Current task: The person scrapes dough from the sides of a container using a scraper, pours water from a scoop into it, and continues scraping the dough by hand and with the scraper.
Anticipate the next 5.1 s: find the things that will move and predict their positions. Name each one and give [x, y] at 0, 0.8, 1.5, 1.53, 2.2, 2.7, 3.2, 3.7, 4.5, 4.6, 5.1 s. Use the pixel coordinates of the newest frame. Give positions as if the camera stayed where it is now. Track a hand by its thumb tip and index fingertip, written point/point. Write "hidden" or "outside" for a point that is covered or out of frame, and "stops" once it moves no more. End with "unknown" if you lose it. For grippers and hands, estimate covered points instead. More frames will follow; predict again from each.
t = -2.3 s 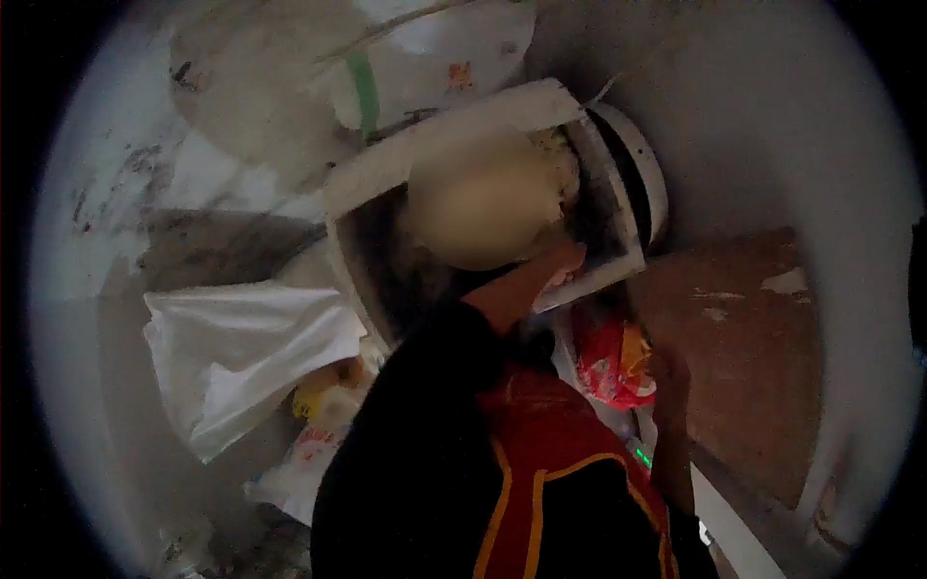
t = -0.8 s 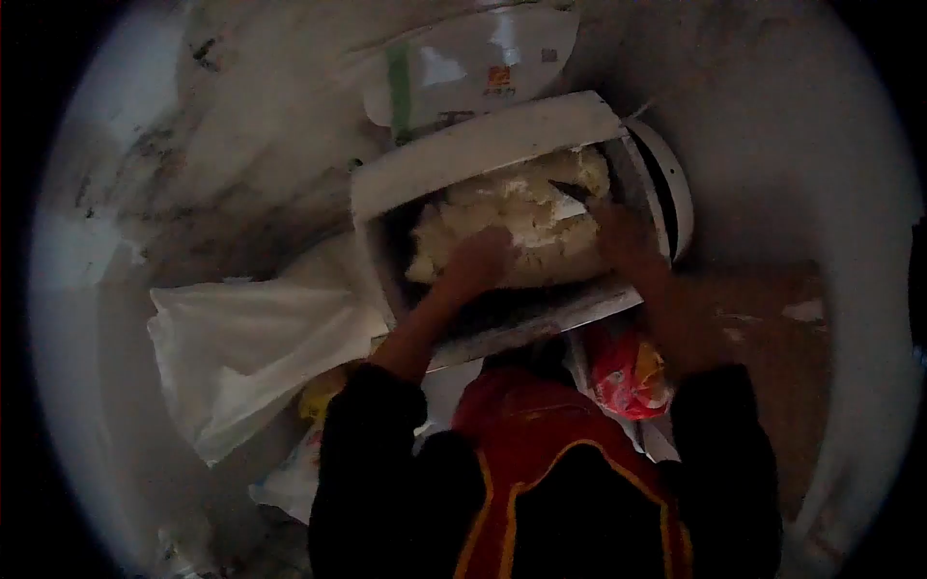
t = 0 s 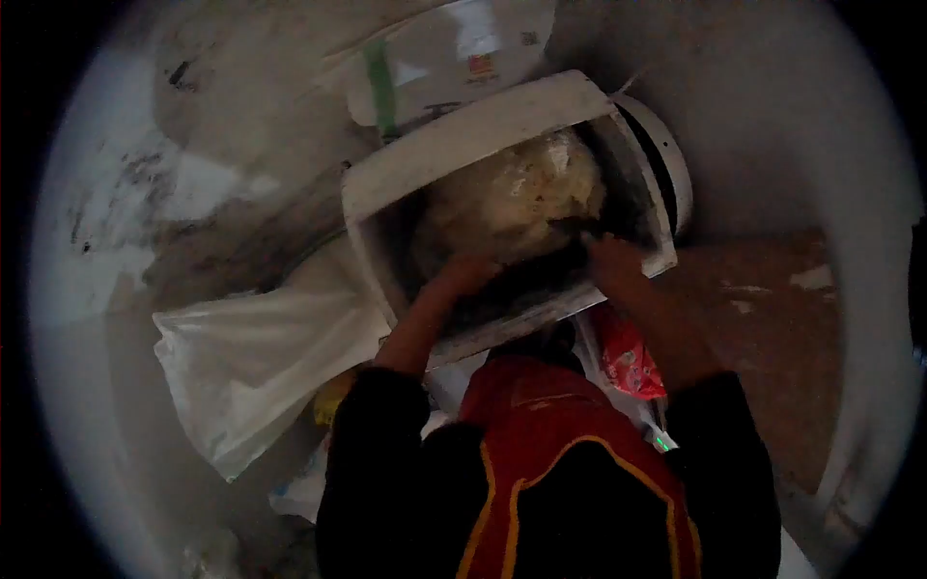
metal scraper with dark handle: [582, 229] [697, 387] [636, 447] [634, 442] [613, 423] [602, 426] [602, 427] [615, 450] [603, 479] [597, 471] [623, 487]
left hand: [492, 269]/[494, 251] [629, 391]/[628, 373] [437, 368]/[436, 368] [437, 364]/[436, 364] [436, 342]/[433, 343] [437, 343]/[432, 344] [441, 351]/[433, 351] [597, 473]/[594, 481] [594, 490]/[589, 492] [589, 482]/[584, 484] [616, 498]/[611, 494]
right hand: [597, 258]/[589, 238] [691, 422]/[684, 415] [639, 471]/[638, 470] [634, 470]/[634, 469] [610, 452]/[608, 446] [597, 458]/[594, 451] [597, 461]/[596, 452] [608, 474]/[612, 461] [650, 512]/[649, 513] [644, 503]/[641, 504] [652, 506]/[650, 507]

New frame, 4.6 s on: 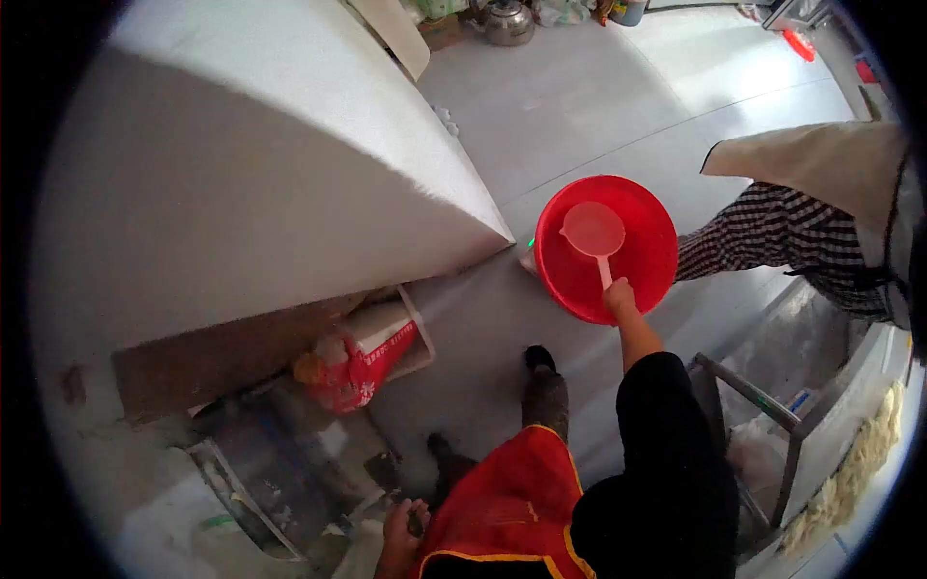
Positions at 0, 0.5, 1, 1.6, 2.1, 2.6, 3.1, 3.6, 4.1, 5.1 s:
metal scraper with dark handle: [394, 489] [396, 479] [395, 484] [383, 534] [369, 554] [378, 563] [371, 561] [371, 552] [374, 551] [365, 556]
pink plastic water scoop: [595, 234] [612, 248] [624, 276] [346, 491] [211, 555] [232, 544] [215, 535] [218, 540] [223, 527] [198, 496]
left hand: [403, 502]/[411, 503] [410, 492]/[413, 490] [410, 498]/[416, 495] [400, 541]/[400, 536] [376, 557]/[380, 554] [382, 561]/[386, 562] [375, 560]/[380, 559] [375, 553]/[380, 550] [380, 550]/[383, 549] [369, 556]/[374, 555]
right hand: [611, 287]/[617, 287] [604, 286]/[611, 286] [639, 329]/[635, 328] [452, 553]/[436, 531] [238, 564]/[236, 557] [249, 544]/[249, 540] [228, 536]/[229, 532] [230, 540]/[232, 538] [239, 527]/[237, 522] [218, 497]/[217, 492]

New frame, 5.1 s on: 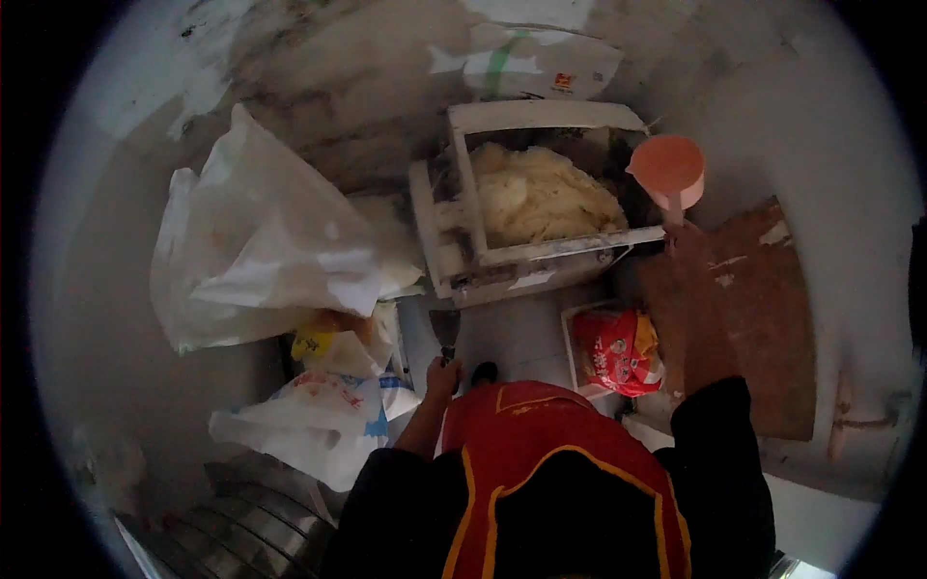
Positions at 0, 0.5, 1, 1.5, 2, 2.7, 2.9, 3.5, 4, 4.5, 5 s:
metal scraper with dark handle: [446, 342] [442, 344] [448, 336] [450, 335] [450, 338] [476, 341] [502, 342] [600, 411] [674, 381] [690, 316] [691, 228]
pink plastic water scoop: [668, 174] [664, 151] [684, 161] [650, 166] [583, 158] [696, 322] [662, 458] [649, 529] hidden hidden hidden
left hand: [459, 359]/[454, 361] [456, 362]/[449, 363] [460, 354]/[456, 357] [461, 354]/[457, 356] [461, 357]/[455, 359] [480, 359]/[474, 365] [497, 362]/[493, 368] [598, 433]/[590, 428] [665, 418]/[669, 395] [588, 269]/[573, 250] [493, 252]/[475, 241]
right hand: [664, 228]/[666, 228] [656, 200]/[664, 200] [690, 212]/[684, 215] [661, 242]/[657, 240] [601, 232]/[604, 218] [679, 398]/[673, 389] [631, 502]/[631, 493] [638, 530]/[641, 529] [687, 426]/[683, 403] [684, 341]/[676, 341] [693, 254]/[693, 246]

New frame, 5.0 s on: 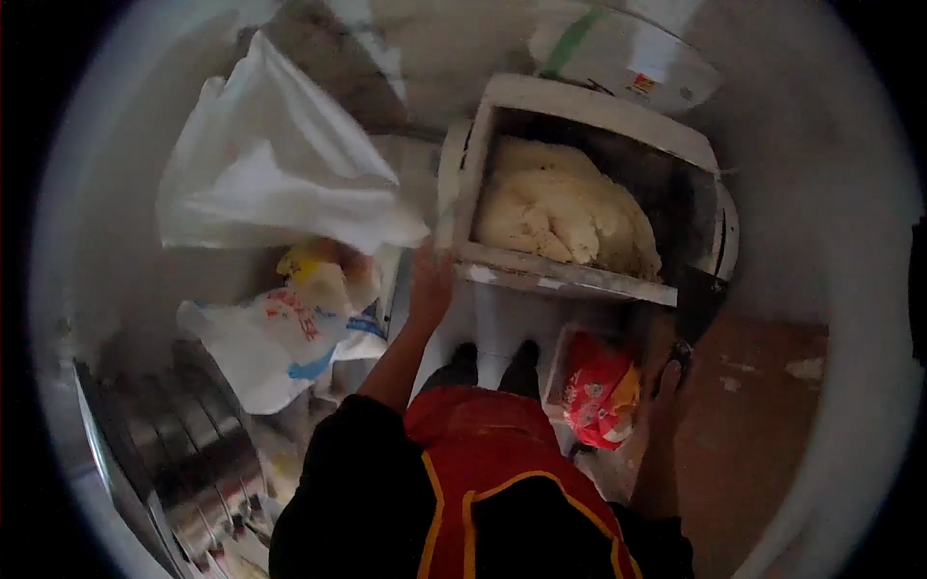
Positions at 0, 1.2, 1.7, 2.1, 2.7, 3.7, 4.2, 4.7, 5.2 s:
metal scraper with dark handle: [690, 330] [662, 227] [659, 201] [639, 152] [577, 149] [627, 157] [619, 158] [622, 160] [612, 138]
left hand: [447, 258]/[435, 239] [459, 210]/[431, 198] [462, 209]/[434, 197] [463, 211]/[437, 195] [465, 212]/[435, 200] [466, 211]/[438, 202] [462, 215]/[432, 205] [465, 211]/[439, 205] [474, 208]/[445, 200]
right hand: [672, 363]/[681, 351] [661, 247]/[671, 235] [664, 221]/[676, 206] [638, 161]/[643, 149] [585, 165]/[593, 149] [641, 177]/[646, 161] [627, 177]/[634, 163] [628, 176]/[635, 163] [602, 140]/[608, 130]

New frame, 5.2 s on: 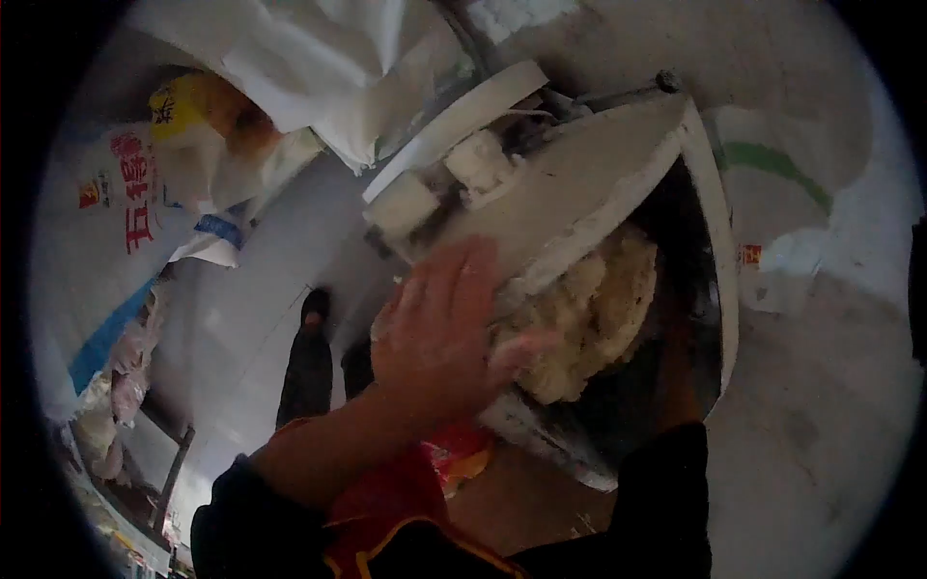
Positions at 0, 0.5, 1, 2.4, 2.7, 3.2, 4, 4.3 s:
metal scraper with dark handle: [675, 268] [671, 258] [658, 352] [678, 230] [692, 314] [655, 216] [653, 344] [671, 417]
left hand: [538, 335]/[486, 248] [524, 334]/[486, 256] [515, 340]/[472, 275] [513, 323]/[470, 263] [520, 332]/[479, 270] [522, 333]/[492, 265] [514, 322]/[491, 269] [483, 297]/[478, 248]
right hand: [667, 261]/[677, 253] [673, 267]/[685, 252] [655, 406]/[675, 382] [663, 250]/[683, 231] [681, 335]/[701, 321] [667, 236]/[678, 220] [645, 396]/[651, 384] [647, 483]/[661, 458]

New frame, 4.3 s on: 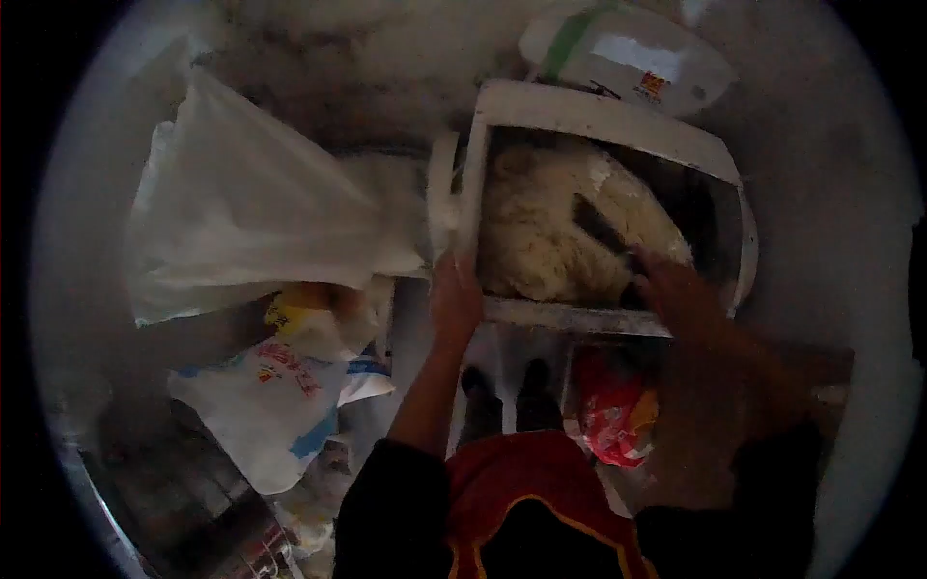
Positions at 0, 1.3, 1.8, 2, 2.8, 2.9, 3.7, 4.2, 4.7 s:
metal scraper with dark handle: [608, 236] [559, 208] [522, 157] [515, 144] [524, 181] [529, 180] [505, 163] [499, 174] [652, 233]
left hand: [466, 267]/[453, 252] [468, 237]/[461, 238] [468, 234]/[462, 236] [469, 240]/[461, 238] [466, 234]/[462, 240] [463, 233]/[459, 240] [464, 228]/[463, 242] [458, 230]/[457, 238] [467, 231]/[464, 241]
right hand: [644, 287]/[642, 265] [554, 207]/[550, 209] [527, 137]/[522, 141] [524, 128]/[515, 126] [524, 165]/[521, 170] [526, 189]/[526, 191] [505, 170]/[502, 156] [503, 162]/[499, 145] [681, 250]/[673, 262]

